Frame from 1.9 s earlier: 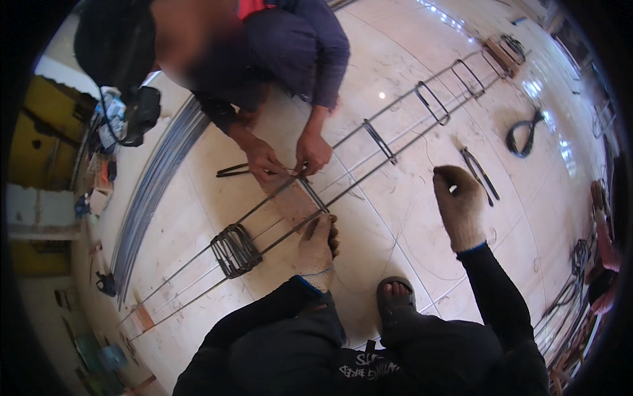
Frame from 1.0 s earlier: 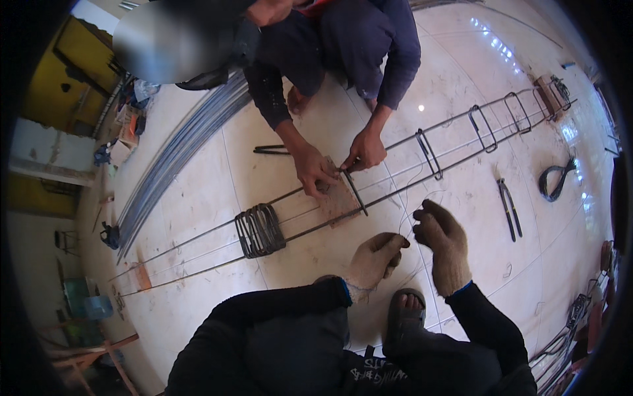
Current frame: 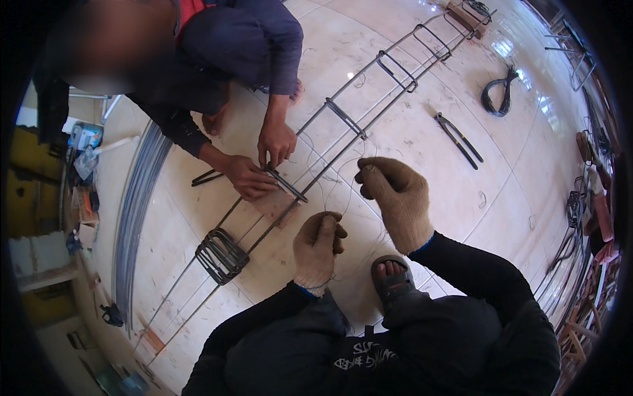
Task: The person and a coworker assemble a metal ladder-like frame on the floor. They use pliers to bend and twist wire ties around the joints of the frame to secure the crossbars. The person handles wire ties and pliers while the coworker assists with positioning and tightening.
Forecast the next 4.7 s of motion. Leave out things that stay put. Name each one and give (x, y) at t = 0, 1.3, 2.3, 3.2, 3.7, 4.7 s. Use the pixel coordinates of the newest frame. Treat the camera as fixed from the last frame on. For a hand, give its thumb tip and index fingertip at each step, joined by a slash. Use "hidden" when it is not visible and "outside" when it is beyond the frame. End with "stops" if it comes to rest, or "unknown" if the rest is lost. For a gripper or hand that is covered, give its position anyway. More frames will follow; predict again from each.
thin wire tie: (341, 185) (356, 215) (329, 229) (338, 214) (331, 234) (343, 256)
left hand: (329, 218)/(338, 218) (344, 242)/(354, 249) (332, 227)/(327, 255) (335, 219)/(343, 223) (343, 237)/(349, 237) (318, 229)/(312, 222)
right hand: (367, 170)/(361, 167) (359, 190)/(346, 185) (338, 233)/(326, 221) (344, 209)/(338, 200) (335, 224)/(333, 217) (324, 217)/(323, 222)

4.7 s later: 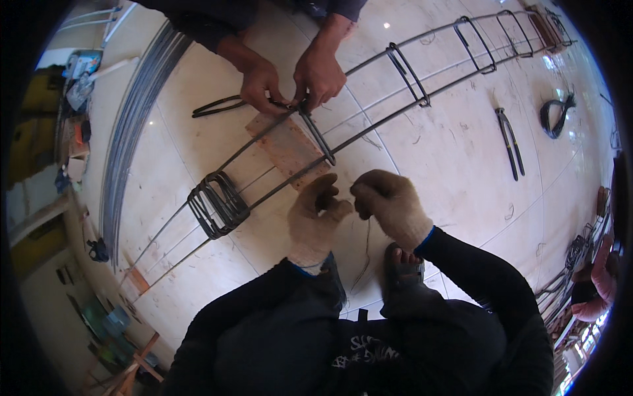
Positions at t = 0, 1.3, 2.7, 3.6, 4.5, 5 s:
thin wire tie: (368, 241) (350, 179) (360, 173) hidden hidden hidden
left hand: (344, 199)/(337, 188) (307, 185)/(308, 180) (306, 184)/(279, 171) (251, 162)/(249, 157) (288, 167)/(257, 147) (311, 190)/(293, 193)
right hand: (356, 189)/(352, 193) (381, 198)/(374, 181) (381, 200)/(376, 206) (345, 197)/(345, 178) (332, 164)/(332, 158) (337, 168)/(338, 159)

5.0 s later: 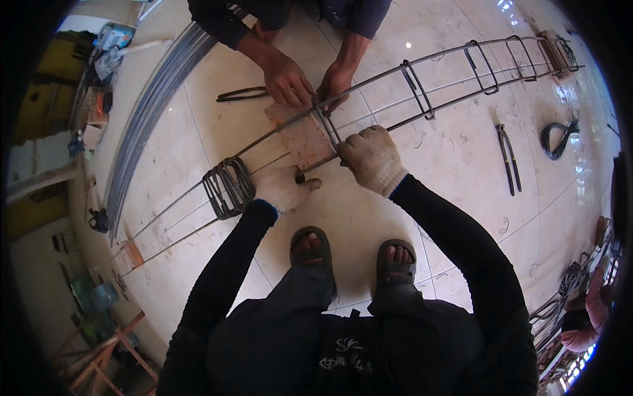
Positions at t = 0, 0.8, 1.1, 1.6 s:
left hand: (318, 182)/(300, 184) (308, 184)/(300, 177) (292, 176)/(288, 173) (302, 182)/(296, 176)
right hand: (344, 164)/(346, 156) (324, 177)/(313, 154) (244, 140)/(250, 130) (254, 137)/(251, 127)

